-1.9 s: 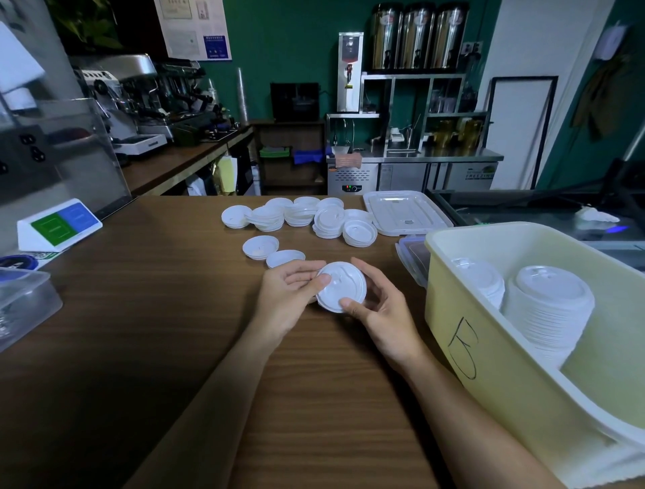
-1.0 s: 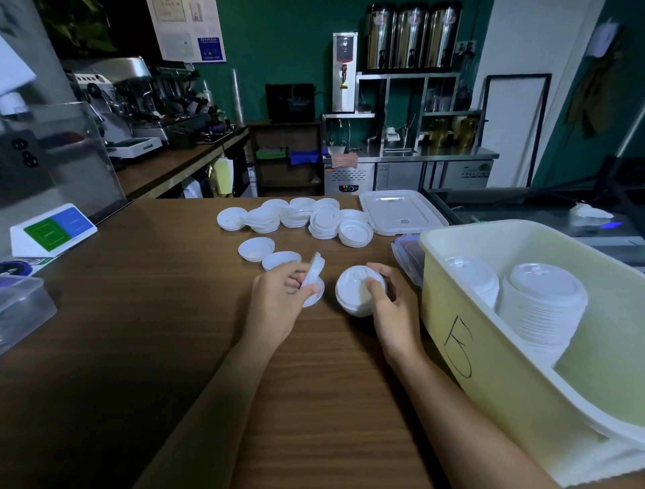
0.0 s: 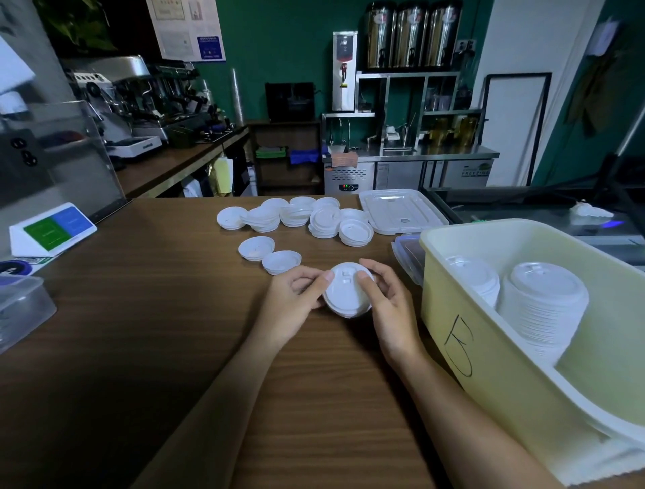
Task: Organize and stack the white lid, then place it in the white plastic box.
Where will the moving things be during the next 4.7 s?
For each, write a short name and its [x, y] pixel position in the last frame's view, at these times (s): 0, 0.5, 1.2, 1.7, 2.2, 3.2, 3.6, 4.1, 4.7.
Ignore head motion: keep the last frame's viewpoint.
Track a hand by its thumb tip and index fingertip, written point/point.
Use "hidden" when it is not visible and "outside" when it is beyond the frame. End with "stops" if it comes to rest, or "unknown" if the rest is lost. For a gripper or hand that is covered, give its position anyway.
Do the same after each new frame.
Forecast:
stack of white lids: [349, 291] [350, 291] [355, 290] [356, 293] [347, 290] [334, 294] [333, 296] [325, 279] [324, 263]
white cup lid: [307, 288] [305, 286] [309, 279] [331, 280] [347, 286] hidden hidden hidden hidden
left hand: [329, 274]/[329, 275] [321, 283]/[315, 268] [309, 291]/[306, 293] [316, 281]/[320, 265] [338, 287]/[323, 286] [324, 278]/[320, 270] [324, 282]/[324, 271] [298, 271]/[296, 262] [269, 267]/[266, 268]
right hand: [360, 275]/[358, 263] [358, 279]/[360, 267] [363, 287]/[363, 272] [361, 283]/[361, 270] [355, 279]/[357, 269] [333, 298]/[343, 264] [340, 283]/[338, 270] [331, 279]/[330, 261] [328, 263]/[326, 248]

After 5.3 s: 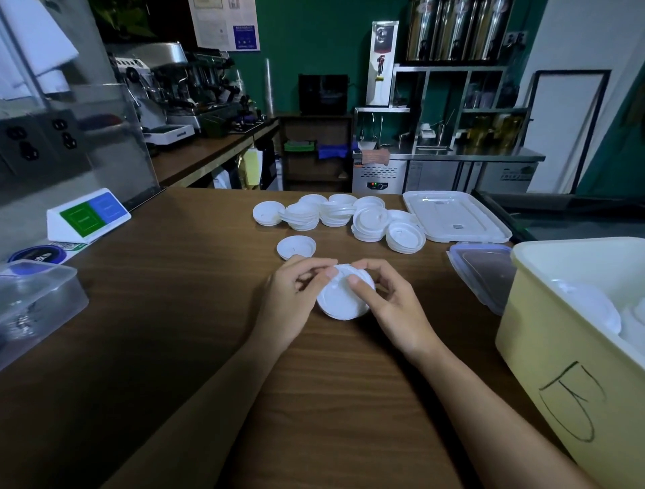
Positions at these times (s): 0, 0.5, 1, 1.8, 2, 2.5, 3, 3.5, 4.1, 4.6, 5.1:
stack of white lids: [347, 292] [347, 292] [347, 294] [364, 279] [362, 280] [369, 276] [367, 280] [362, 284] [354, 282] [368, 271] [368, 271]
white cup lid: [296, 247] [296, 247] [296, 247] [296, 247] [296, 247] [304, 256] [358, 276] [362, 282] hidden hidden hidden
left hand: [330, 271]/[335, 262] [329, 268]/[336, 266] [333, 272]/[335, 268] [313, 277]/[307, 253] [321, 273]/[307, 245] [309, 260]/[298, 244] [351, 272]/[350, 256] [358, 274]/[349, 263] [353, 270]/[341, 260] [316, 251]/[314, 230] [315, 225]/[304, 208]
right hand: [351, 278]/[351, 270] [353, 278]/[353, 266] [357, 284]/[353, 266] [358, 285]/[367, 254] [360, 282]/[367, 255] [378, 267]/[376, 253] [382, 264]/[369, 253] [368, 271]/[369, 259] [362, 272]/[359, 256] [373, 263]/[375, 248] [374, 263]/[377, 250]

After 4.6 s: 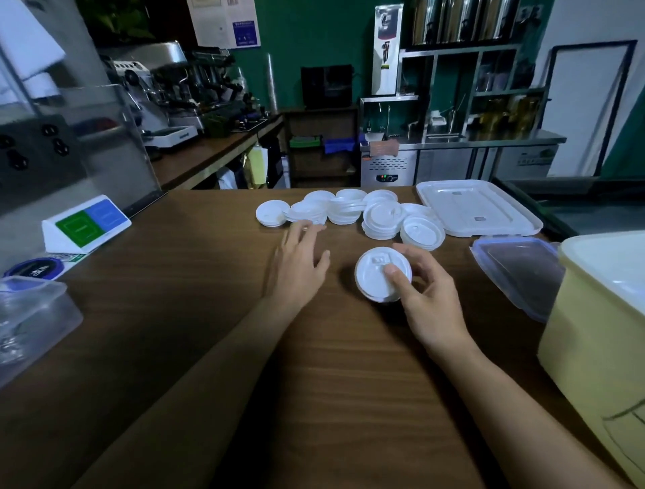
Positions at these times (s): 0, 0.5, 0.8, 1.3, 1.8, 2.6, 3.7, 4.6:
stack of white lids: [383, 274] [383, 275] [385, 275] [398, 291] [398, 299] [405, 297] [386, 306] [388, 307]
white cup lid: [307, 211] [312, 212] [318, 226] [318, 283] [358, 298] [375, 300] [387, 308] hidden
white cup lid: hidden hidden hidden [289, 283] [281, 296] stops
left hand: [324, 253]/[321, 230] [323, 224]/[310, 206] [321, 238]/[313, 226] [318, 295]/[321, 290] [329, 275]/[343, 268] [364, 296]/[347, 311] [378, 305]/[351, 338] [366, 298]/[370, 299]
right hand: [388, 265]/[390, 249] [390, 266]/[392, 250] [392, 264]/[394, 249] [404, 292]/[408, 267] [401, 292]/[399, 268] [408, 292]/[411, 273] [396, 286]/[394, 279] [400, 287]/[398, 270]

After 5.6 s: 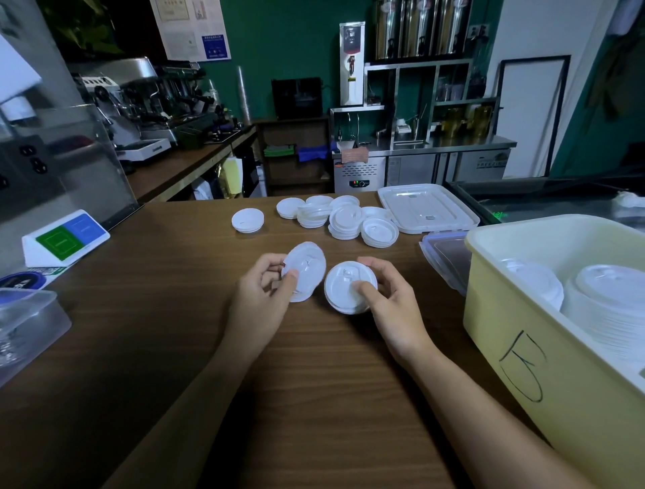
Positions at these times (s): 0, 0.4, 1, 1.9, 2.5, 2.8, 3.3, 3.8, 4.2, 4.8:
stack of white lids: [351, 287] [356, 296] [343, 298] [340, 295] [347, 292] [350, 287] [356, 291] [336, 301] [347, 292] [349, 292]
white cup lid: [303, 269] [331, 288] [342, 295] hidden hidden hidden hidden hidden hidden hidden
white cup lid: [291, 272] [291, 272] [291, 272] [291, 272] [299, 282] [301, 261] [324, 288] [334, 298] hidden hidden
left hand: [294, 271]/[294, 265] [306, 279]/[318, 268] [319, 286]/[323, 275] [329, 291]/[323, 270] [302, 305]/[302, 290] [296, 273]/[289, 251] [301, 279]/[306, 252] [318, 281]/[322, 272] [333, 289]/[331, 267] [334, 289]/[326, 263]
right hand: [355, 282]/[357, 262] [359, 283]/[349, 264] [346, 280]/[340, 268] [345, 282]/[345, 263] [351, 280]/[353, 267] [353, 281]/[357, 262] [356, 276]/[347, 261] [340, 279]/[331, 272] [348, 273]/[343, 263] [351, 274]/[350, 261]

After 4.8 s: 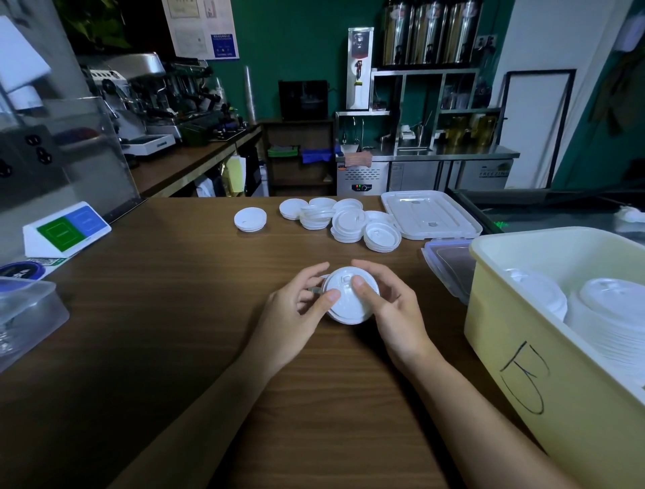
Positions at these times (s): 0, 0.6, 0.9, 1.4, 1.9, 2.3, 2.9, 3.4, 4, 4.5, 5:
stack of white lids: [351, 295] [365, 287] [364, 283] [344, 295] [340, 294] [326, 296] [321, 269] [320, 268] [324, 266] [350, 292] [353, 288]
white cup lid: [303, 287] [312, 285] [318, 278] [343, 295] hidden hidden hidden hidden hidden hidden hidden
white cup lid: [250, 219] [250, 219] [250, 219] [250, 219] [250, 219] [250, 219] [250, 219] [250, 219] [277, 255] [307, 262] [324, 269]
left hand: [336, 291]/[329, 265] [314, 303]/[308, 297] [294, 283]/[306, 259] [321, 293]/[326, 267] [334, 301]/[327, 271] [320, 304]/[315, 268] [279, 262]/[277, 249] [268, 237]/[255, 218] [275, 272]/[273, 268] [296, 271]/[294, 262] [309, 280]/[307, 261]
right hand: [354, 277]/[353, 264] [373, 278]/[369, 260] [363, 278]/[365, 255] [358, 272]/[345, 267] [350, 278]/[353, 252] [336, 276]/[330, 273] [323, 269]/[325, 248] [324, 266]/[325, 246] [327, 265]/[329, 245] [353, 291]/[359, 266] [352, 288]/[356, 263]

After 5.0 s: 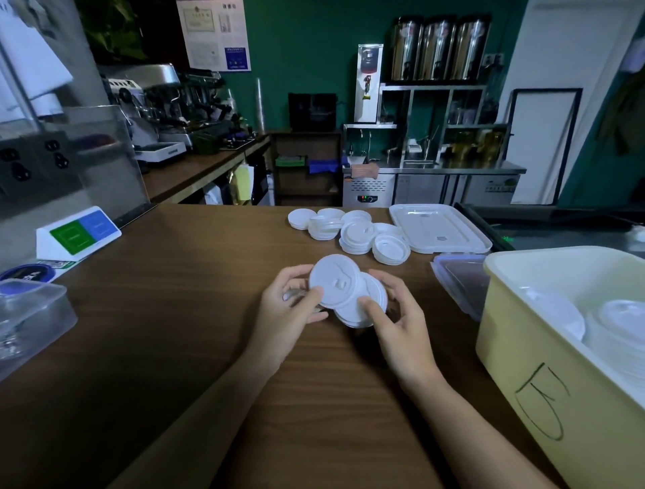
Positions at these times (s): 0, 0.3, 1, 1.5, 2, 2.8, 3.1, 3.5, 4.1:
stack of white lids: [363, 301] [369, 303] [355, 307] [352, 309] [365, 302] [369, 299] [358, 302] [353, 305] [403, 305]
white cup lid: [336, 281] [343, 299] [355, 306] hidden hidden hidden hidden hidden hidden
white cup lid: [295, 296] [295, 296] [295, 296] [295, 296] [312, 298] [346, 289] [359, 299] hidden hidden
left hand: [319, 292]/[317, 273] [335, 310]/[338, 272] [349, 309]/[331, 294] [347, 306]/[338, 282] [304, 317]/[319, 301] [334, 299]/[328, 276] [352, 314]/[333, 295] [340, 297]/[336, 283] [341, 313]/[340, 289]
right hand: [362, 301]/[367, 276] [372, 303]/[369, 279] [360, 292]/[359, 282] [362, 294]/[358, 283] [374, 287]/[373, 278] [372, 285]/[369, 270] [361, 291]/[362, 274] [362, 295]/[361, 276] [410, 294]/[408, 282]

